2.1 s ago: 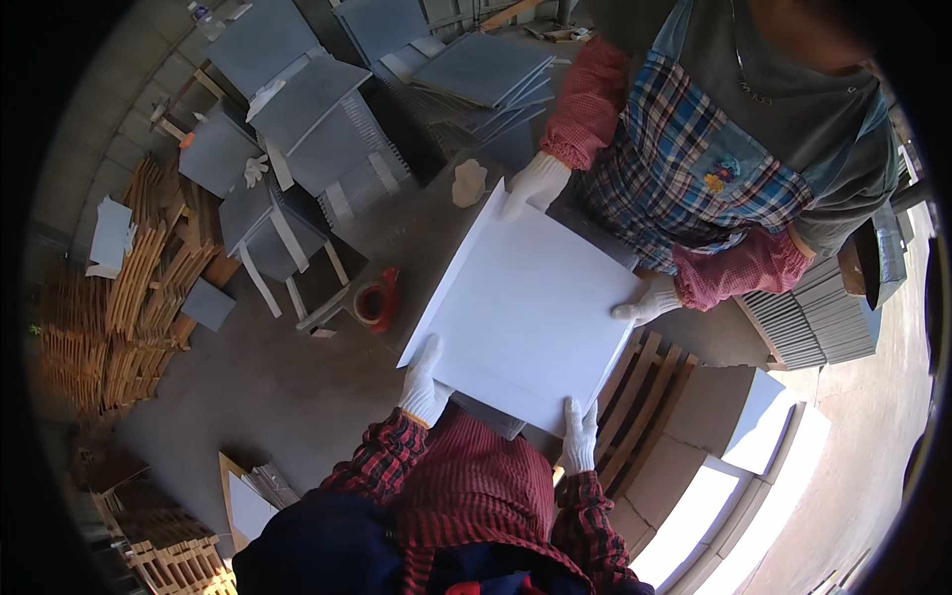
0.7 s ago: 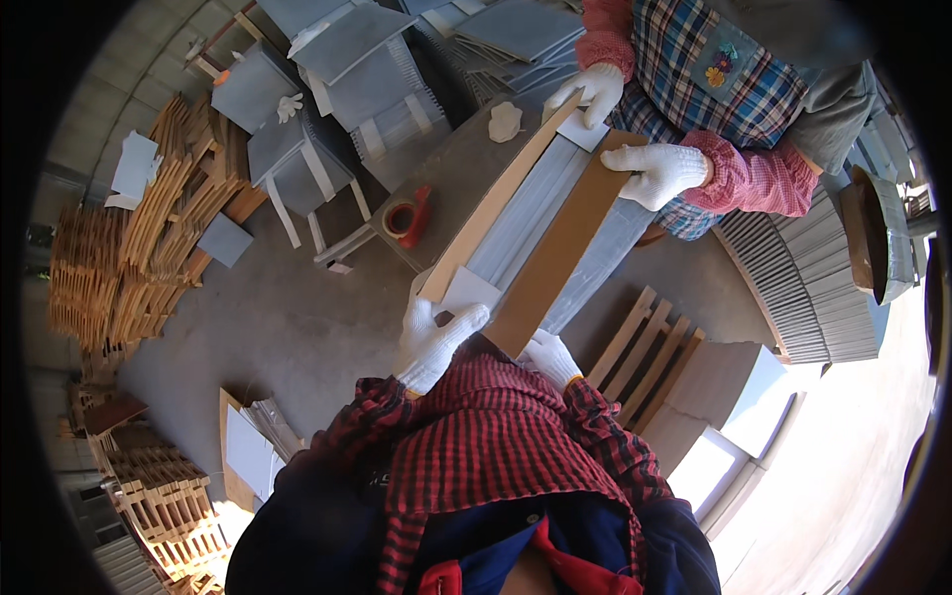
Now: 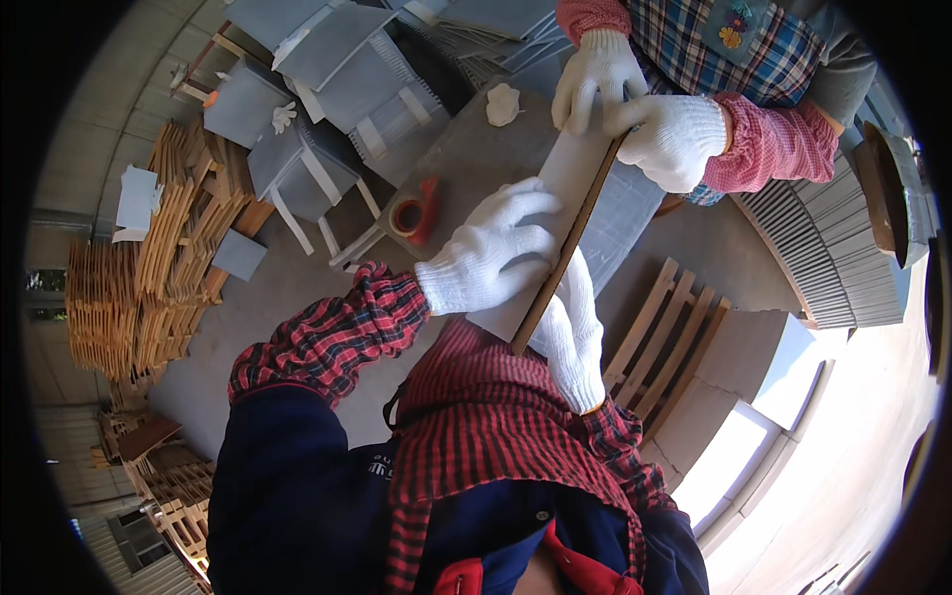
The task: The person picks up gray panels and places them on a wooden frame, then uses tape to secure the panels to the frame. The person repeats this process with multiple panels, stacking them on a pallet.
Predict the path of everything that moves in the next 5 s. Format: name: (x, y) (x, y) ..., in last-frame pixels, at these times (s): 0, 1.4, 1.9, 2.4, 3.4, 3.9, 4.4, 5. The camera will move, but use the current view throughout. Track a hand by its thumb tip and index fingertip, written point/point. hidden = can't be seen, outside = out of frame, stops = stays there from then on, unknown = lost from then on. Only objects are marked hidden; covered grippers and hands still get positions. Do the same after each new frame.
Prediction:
white cardboard box: (553, 231) (534, 222) (541, 212) (535, 214) (547, 215) (548, 204) (549, 219) (542, 211)
left hand: (533, 267)/(543, 246) (497, 298)/(556, 326) (483, 295)/(527, 320) (485, 286)/(522, 322) (495, 304)/(549, 316) (485, 300)/(530, 305) (487, 296)/(533, 312) (480, 301)/(501, 302)
right hand: (545, 301)/(571, 250) (471, 289)/(549, 314) (469, 286)/(535, 312) (473, 286)/(535, 315) (544, 333)/(548, 329) (523, 333)/(530, 328) (532, 329)/(548, 319) (533, 329)/(544, 320)

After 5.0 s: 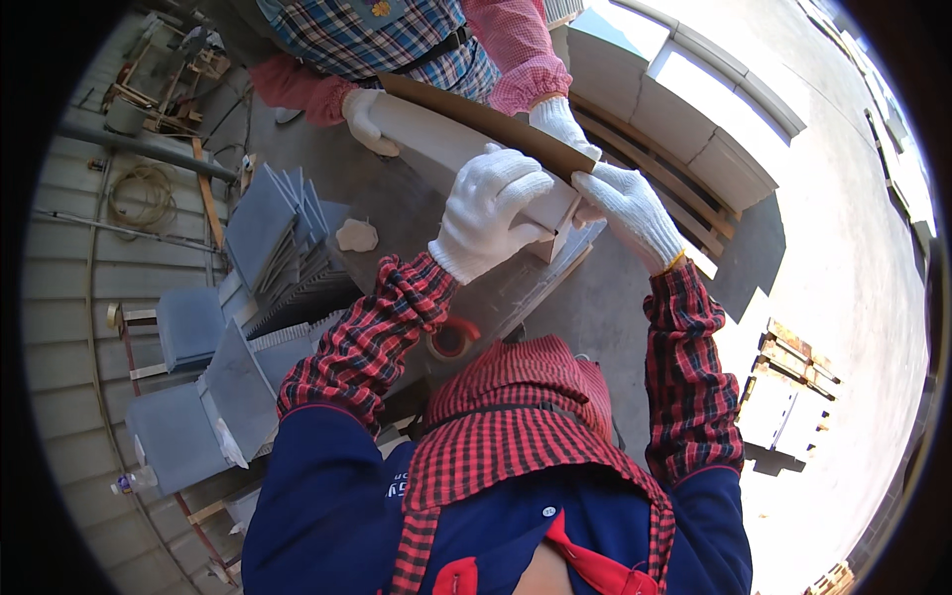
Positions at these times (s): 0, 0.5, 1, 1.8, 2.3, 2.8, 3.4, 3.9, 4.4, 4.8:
white cardboard box: (473, 161) (470, 162) (465, 172) (475, 169) (490, 180) (488, 174) (478, 178) (430, 168) stops
red tape dispenser: (451, 338) (451, 338) (451, 338) (451, 338) (451, 338) (455, 337) (560, 364) (458, 228) (374, 222) (375, 207)
left hand: (549, 227)/(552, 186) (554, 219)/(566, 192) (536, 212)/(566, 148) (531, 214)/(554, 159) (535, 211)/(551, 164) (526, 214)/(541, 160) (528, 213)/(534, 152) (478, 187)/(483, 175) (341, 150)/(403, 171) (358, 172)/(388, 163)
right hand: (578, 176)/(571, 180) (578, 193)/(570, 173) (544, 241)/(555, 178) (554, 231)/(556, 187) (490, 323)/(511, 288) (467, 330)/(473, 319) (581, 365)/(568, 331) (518, 237)/(526, 181) (454, 228)/(440, 173) (463, 231)/(432, 169)

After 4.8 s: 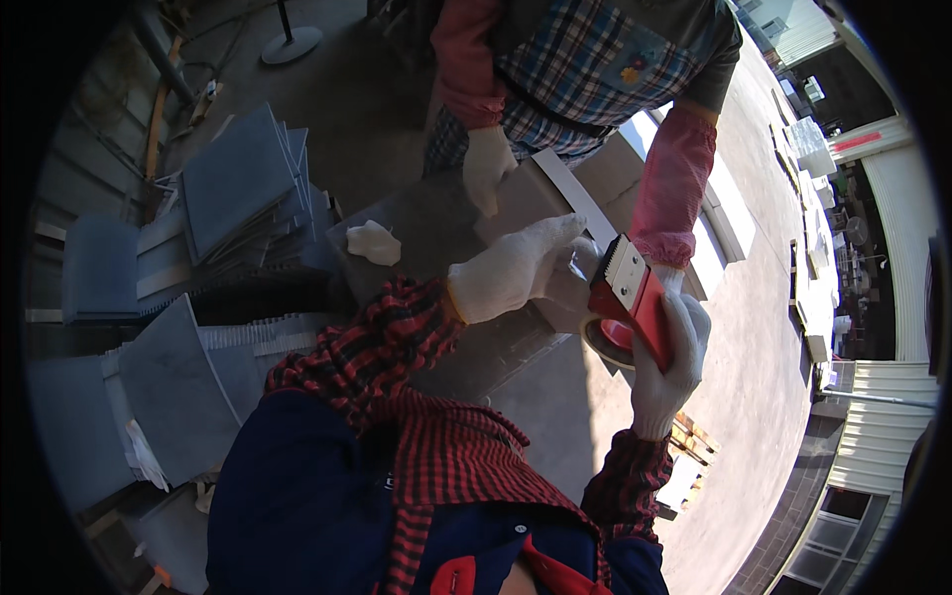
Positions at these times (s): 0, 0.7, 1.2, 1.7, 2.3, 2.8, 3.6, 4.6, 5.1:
white cardboard box: (550, 231) (550, 231) (550, 231) (550, 231) (582, 275) (582, 274) (597, 272) (582, 260) (512, 247)
red tape dispenser: (625, 308) (636, 272) (617, 271) (633, 281) (678, 375) (667, 406) (558, 398) hidden hidden
left hand: (575, 244)/(597, 250) (528, 145)/(523, 149) (465, 236)/(461, 221) (474, 285)/(491, 271) (551, 251)/(612, 224) (603, 335)/(655, 305) (633, 334)/(659, 317) (592, 320)/(616, 288) (538, 330)/(524, 315)
right hand: (639, 338)/(665, 297) (654, 305)/(667, 265) (634, 304)/(645, 268) (636, 306)/(649, 271) (678, 392)/(687, 367) (664, 420)/(673, 402) (552, 394)/(544, 375) (622, 282)/(639, 254) (616, 296)/(621, 255)

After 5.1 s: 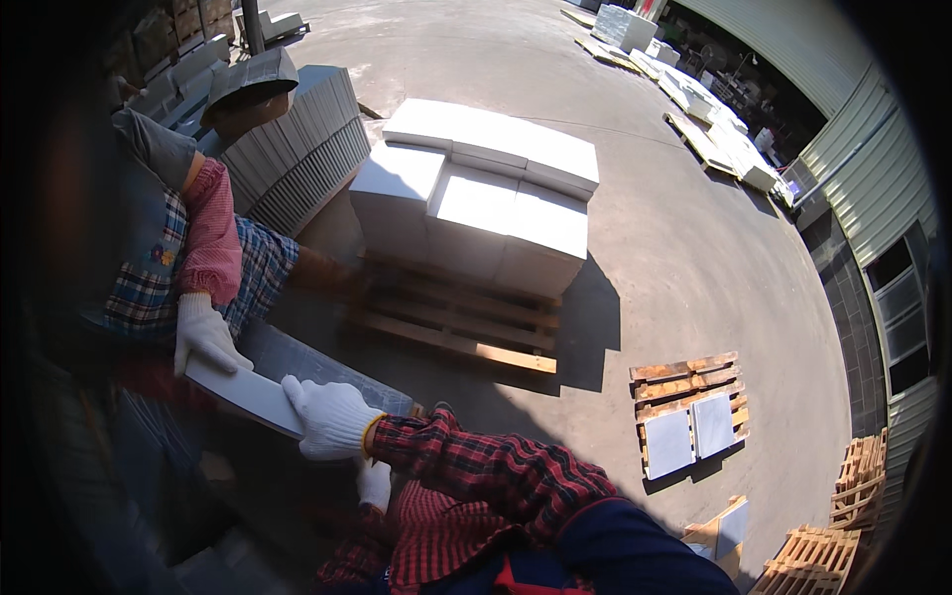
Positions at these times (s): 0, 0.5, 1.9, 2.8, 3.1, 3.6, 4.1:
white cardboard box: (275, 416) (325, 378) (476, 220) (481, 217) (483, 201) stops
left hand: (380, 452)/(367, 442) (315, 455)/(333, 456) (453, 283)/(467, 294) (461, 263)/(461, 275) (461, 251)/(465, 256) (462, 272)/(460, 291) (513, 405)/(496, 405)
right hand: (316, 435)/(304, 387) (364, 341)/(368, 321) (513, 212)/(519, 217) (516, 265)/(498, 275) (524, 246)/(502, 255) (534, 324)/(530, 334) (594, 419)/(590, 425)

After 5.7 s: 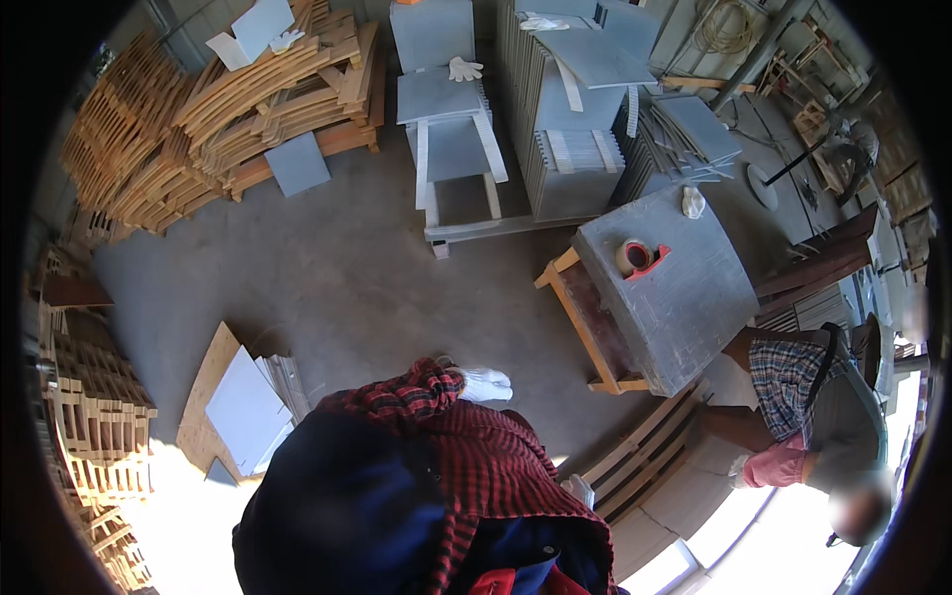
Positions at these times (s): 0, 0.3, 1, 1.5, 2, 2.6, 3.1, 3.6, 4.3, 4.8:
loose white work glove: (464, 68) (464, 68) (464, 68) (464, 68) (464, 77) (418, 121) (457, 76) (468, 73) stops
gray square panel: (439, 94) (439, 94) (439, 94) (439, 94) (439, 94) (439, 94) (429, 96) (434, 94) (412, 91) (526, 221)
left hand: (514, 397)/(510, 386) (450, 318)/(453, 309) (394, 223)/(395, 229) (396, 165)/(398, 177) (391, 145)/(394, 157) (385, 133)/(394, 151) (405, 129)/(398, 144) (403, 118)/(404, 132) (362, 126)/(357, 139) (470, 205)/(457, 217)
right hand: (569, 474)/(564, 474) (541, 419)/(541, 413) (519, 300)/(517, 305) (470, 136)/(486, 132) (467, 85)/(468, 74) (416, 129)/(414, 121) (459, 74)/(462, 69) (479, 98)/(492, 107) (449, 161)/(450, 180) (505, 363)/(484, 374)

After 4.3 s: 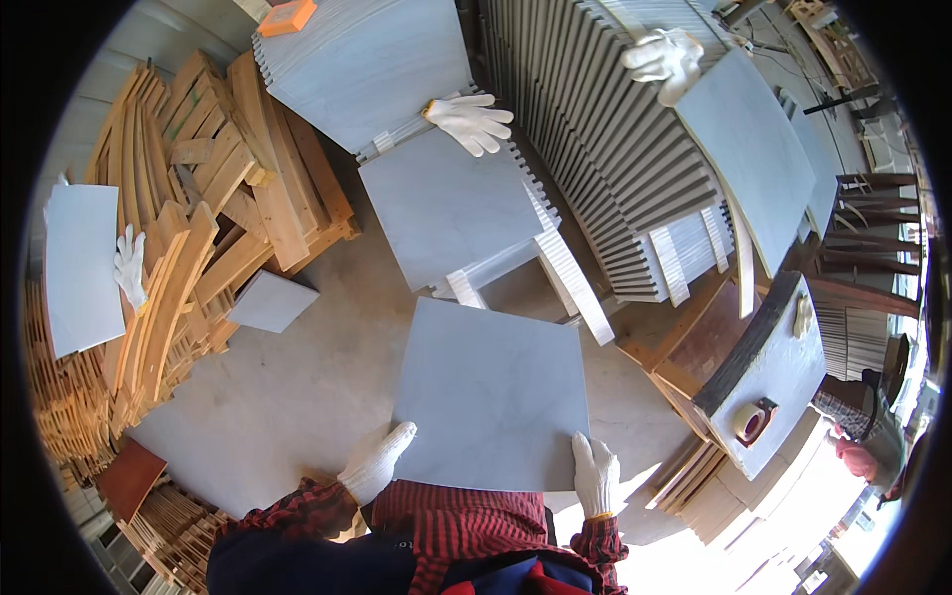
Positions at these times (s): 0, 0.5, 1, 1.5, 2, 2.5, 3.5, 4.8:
gray square panel: (491, 399) (686, 544) (736, 507) (776, 444) (779, 407) (781, 407) (794, 389) (794, 389)
left hand: (411, 428)/(414, 440) (642, 533)/(626, 533) (720, 491)/(705, 484) (767, 437)/(748, 430) (764, 412)/(747, 398) (775, 437)/(778, 416) (609, 506)/(600, 499) (547, 439)/(542, 423)
right hand: (580, 438)/(582, 447) (664, 575)/(649, 577) (721, 546)/(704, 547) (777, 479)/(766, 480) (782, 441)/(770, 441) (776, 431)/(761, 434) (724, 460)/(721, 453) (610, 362)/(606, 366)

